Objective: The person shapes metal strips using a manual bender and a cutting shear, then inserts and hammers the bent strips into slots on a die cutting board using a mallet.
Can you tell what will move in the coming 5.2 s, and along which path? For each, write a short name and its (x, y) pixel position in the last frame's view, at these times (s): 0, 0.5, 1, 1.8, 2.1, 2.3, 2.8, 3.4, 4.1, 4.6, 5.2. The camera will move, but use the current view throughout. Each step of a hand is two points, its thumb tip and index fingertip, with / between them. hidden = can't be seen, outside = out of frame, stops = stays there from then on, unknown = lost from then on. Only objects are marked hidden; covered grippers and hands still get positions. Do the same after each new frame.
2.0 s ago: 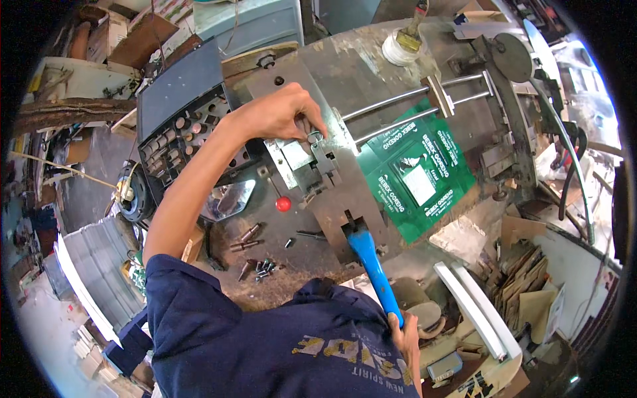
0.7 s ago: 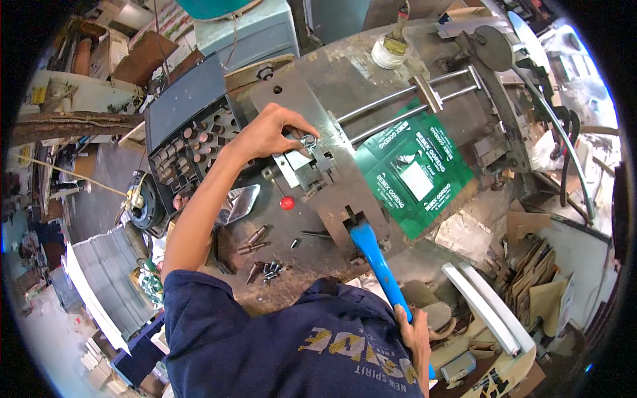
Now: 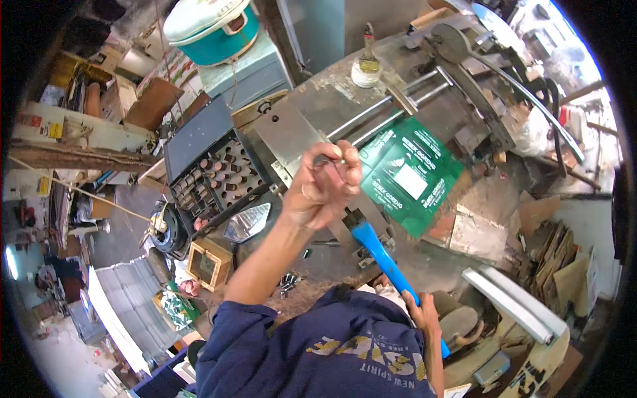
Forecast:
small bent metal loop: (332, 160) hidden hidden (438, 395) (445, 387) (448, 388) outside stops
blue bender lever: (392, 272) (418, 307) stops
left hand: (297, 200)/(333, 148) (443, 277)/(473, 262) (450, 386)/(441, 370) (438, 394)/(439, 389) (445, 387)/(445, 381) (445, 389)/(448, 384) outside outside outside outside (418, 393)/(429, 387)
right hand: (402, 296)/(410, 304) (406, 297)/(427, 282) outside outside outside outside outside outside outside outside outside

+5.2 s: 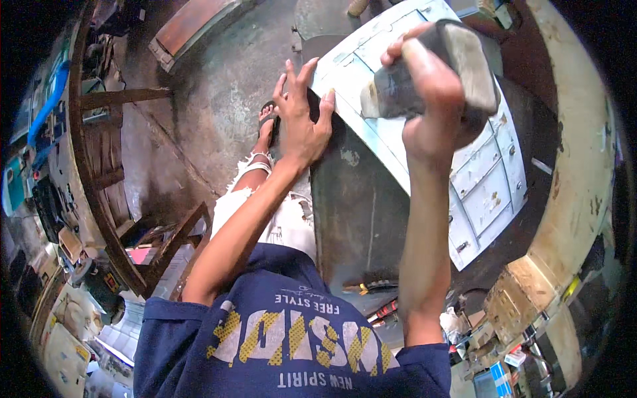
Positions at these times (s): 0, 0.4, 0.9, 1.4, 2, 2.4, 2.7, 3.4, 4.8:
white die cutting board: (458, 154) (458, 154) (458, 154) (458, 154) (458, 154) (458, 154) (458, 154) (474, 162) (420, 160)
black-wrapped block mallet: (428, 80) (532, 134) (494, 118) (500, 136) (474, 139) (424, 237) (414, 296) (418, 301) (418, 301)
left hand: (333, 95)/(318, 60) (326, 91)/(312, 58) (331, 93)/(316, 62) (327, 98)/(313, 66) (344, 101)/(324, 69) (347, 102)/(321, 69) (352, 100)/(327, 66) (322, 84)/(303, 56) (282, 205)/(280, 195)
right hand: (407, 65)/(397, 44) (551, 251)/(578, 99) (497, 106)/(509, 84) (492, 126)/(489, 87) (431, 120)/(441, 100) (414, 225)/(426, 225) (405, 281)/(421, 282) (439, 162)/(452, 149) outside

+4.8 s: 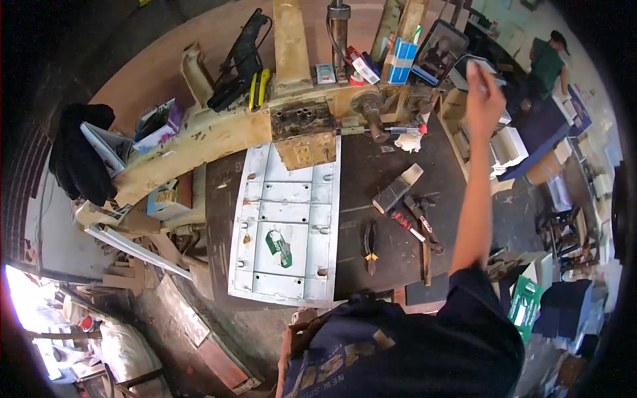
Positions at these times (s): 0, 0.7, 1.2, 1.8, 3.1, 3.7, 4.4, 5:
left hand: (311, 324)/(313, 322) (321, 311)/(323, 310) (292, 323)/(297, 322) (289, 339)/(290, 334) unknown
right hand: (470, 70)/(478, 64) (468, 43)/(470, 37) (470, 41)/(470, 36) (450, 49)/(467, 35) (475, 47)/(474, 42) (345, 252)/(352, 250) (229, 333)/(220, 332) (172, 338)/(187, 331)

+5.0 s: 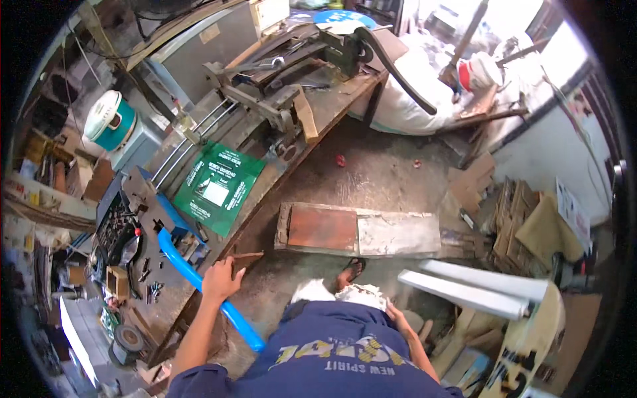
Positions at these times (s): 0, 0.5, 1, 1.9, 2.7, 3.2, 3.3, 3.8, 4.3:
long dark steel strip: hidden hidden (302, 43) (423, 19) outside outside outside outside outside
left hand: (241, 267)/(229, 259) (332, 149)/(329, 146) (299, 40)/(295, 40) (409, 4)/(407, 2) (457, 376)/(463, 391) outside outside outside outside
right hand: (383, 303)/(374, 307) (448, 176)/(437, 196) (430, 219)/(427, 221) (460, 81)/(468, 88) outside outside outside (241, 333)/(240, 328) (246, 369)/(241, 360)

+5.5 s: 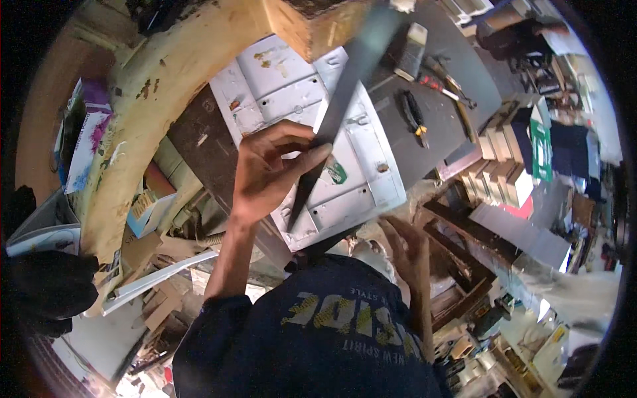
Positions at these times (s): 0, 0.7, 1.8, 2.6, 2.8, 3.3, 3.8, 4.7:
long dark steel strip: (336, 114) (328, 191) (262, 201) (283, 220) (286, 220) (298, 216) (278, 180) (305, 109)
left hand: (321, 153)/(319, 142) (329, 210)/(344, 202) (260, 214)/(251, 212) (290, 225)/(283, 228) (292, 225)/(285, 229) (304, 225)/(295, 224) (271, 188)/(268, 183) (291, 117)/(298, 109)
right hand: (386, 228)/(386, 219) (363, 215)/(357, 209) (453, 63)/(448, 58) unknown

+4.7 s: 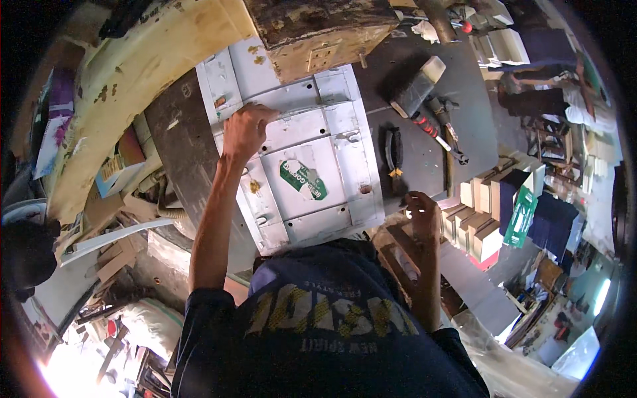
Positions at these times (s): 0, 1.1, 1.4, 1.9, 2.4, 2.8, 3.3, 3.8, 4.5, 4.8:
blue bender lever: hidden hidden hidden outside (292, 393) (292, 384) (291, 392) outside stops
long dark steel strip: (284, 115) (311, 186) (356, 291) (329, 382) (326, 392) (352, 367) (351, 361) (352, 362) stops
left hand: (266, 120)/(276, 114) (317, 183)/(324, 180) (345, 287)/(355, 281) (327, 371)/(335, 370) (324, 393)/(329, 392) (349, 370)/(353, 368) (348, 362)/(351, 363) (354, 362)/(355, 362) stops
right hand: (411, 204)/(410, 194) (379, 242)/(384, 233) (359, 309)/(364, 299) (326, 393)/(326, 389) (280, 379)/(273, 369) (278, 371)/(266, 360) (275, 389)/(259, 382) outside (335, 388)/(336, 390) (332, 392)/(334, 393)

